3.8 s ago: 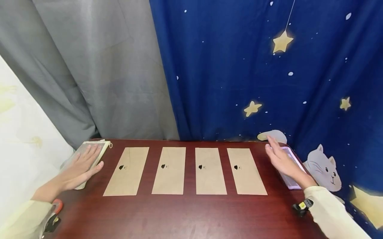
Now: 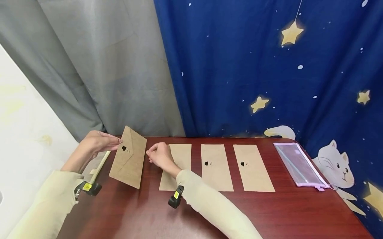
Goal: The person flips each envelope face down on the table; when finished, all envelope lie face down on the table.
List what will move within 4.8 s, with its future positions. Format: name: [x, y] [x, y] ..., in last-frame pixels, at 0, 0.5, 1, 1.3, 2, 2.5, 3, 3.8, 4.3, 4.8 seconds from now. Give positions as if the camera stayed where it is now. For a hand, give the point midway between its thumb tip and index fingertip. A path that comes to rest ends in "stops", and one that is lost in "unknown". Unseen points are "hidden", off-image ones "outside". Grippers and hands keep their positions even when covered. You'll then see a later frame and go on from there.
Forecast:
brown paper envelope: [129, 158] [131, 151] [133, 150] [132, 150] [135, 149] [134, 162] [133, 167] stops
right hand: [140, 154] [120, 157] [128, 152] [129, 151] [143, 143] [144, 165] [144, 167] [179, 154] [191, 157] [186, 158]

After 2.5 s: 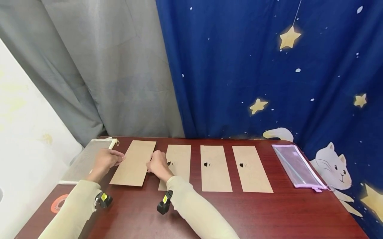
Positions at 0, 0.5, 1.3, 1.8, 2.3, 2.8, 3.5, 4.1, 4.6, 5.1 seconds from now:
brown paper envelope: [176, 167] [176, 167] [176, 167] [176, 167] [176, 167] [174, 161] [172, 155] [169, 154] [171, 146] [174, 148]
left hand: [119, 158] [118, 161] [155, 156] [156, 156] [157, 156] [156, 154] [156, 146] [157, 142] [161, 142] [164, 153]
right hand: [144, 165] [144, 167] [179, 154] [191, 157] [186, 158] [183, 158] [182, 154] [168, 151] [161, 155] [168, 149]

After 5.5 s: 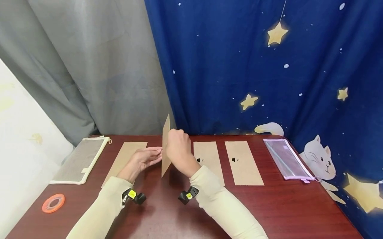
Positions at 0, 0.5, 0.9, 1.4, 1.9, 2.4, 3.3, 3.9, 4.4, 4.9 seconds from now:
brown paper envelope: [166, 145] [166, 143] [167, 158] [166, 163] stops
brown paper envelope: [208, 163] [208, 163] [208, 163] [208, 163] [208, 163] [208, 163] [208, 163] [206, 158] [205, 155] [203, 155]
left hand: [158, 150] [148, 143] [151, 156] [151, 160] [149, 160] [179, 156] [189, 158] [187, 157] [188, 152] [188, 146]
right hand: [166, 143] [174, 141] [176, 157] [178, 164] [175, 164] [205, 154] [217, 158] [215, 156] [214, 154] [209, 150]

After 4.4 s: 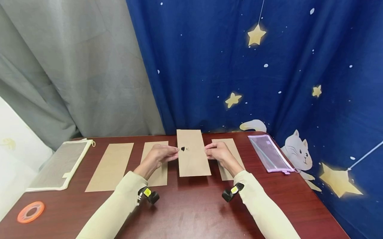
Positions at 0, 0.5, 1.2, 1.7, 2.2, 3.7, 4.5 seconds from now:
brown paper envelope: [193, 153] [190, 152] [186, 141] [189, 144] [191, 140] [194, 159] [194, 159]
left hand: [175, 151] [175, 145] [178, 143] [177, 148] [173, 140] [176, 159] [205, 149]
right hand: [201, 151] [196, 148] [184, 149] [188, 143] [199, 140] [204, 158] [238, 150]

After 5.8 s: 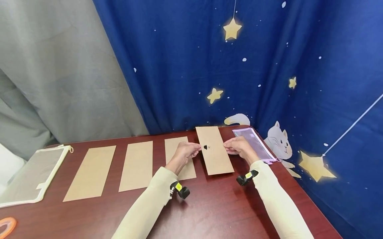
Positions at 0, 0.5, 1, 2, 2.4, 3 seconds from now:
brown paper envelope: [214, 150] [211, 148] [208, 141] [213, 139] [216, 138] [213, 153]
left hand: [198, 147] [199, 141] [199, 140] [199, 145] [199, 141] [197, 153]
right hand: [221, 146] [216, 148] [202, 152] [218, 137] [226, 137] [220, 151]

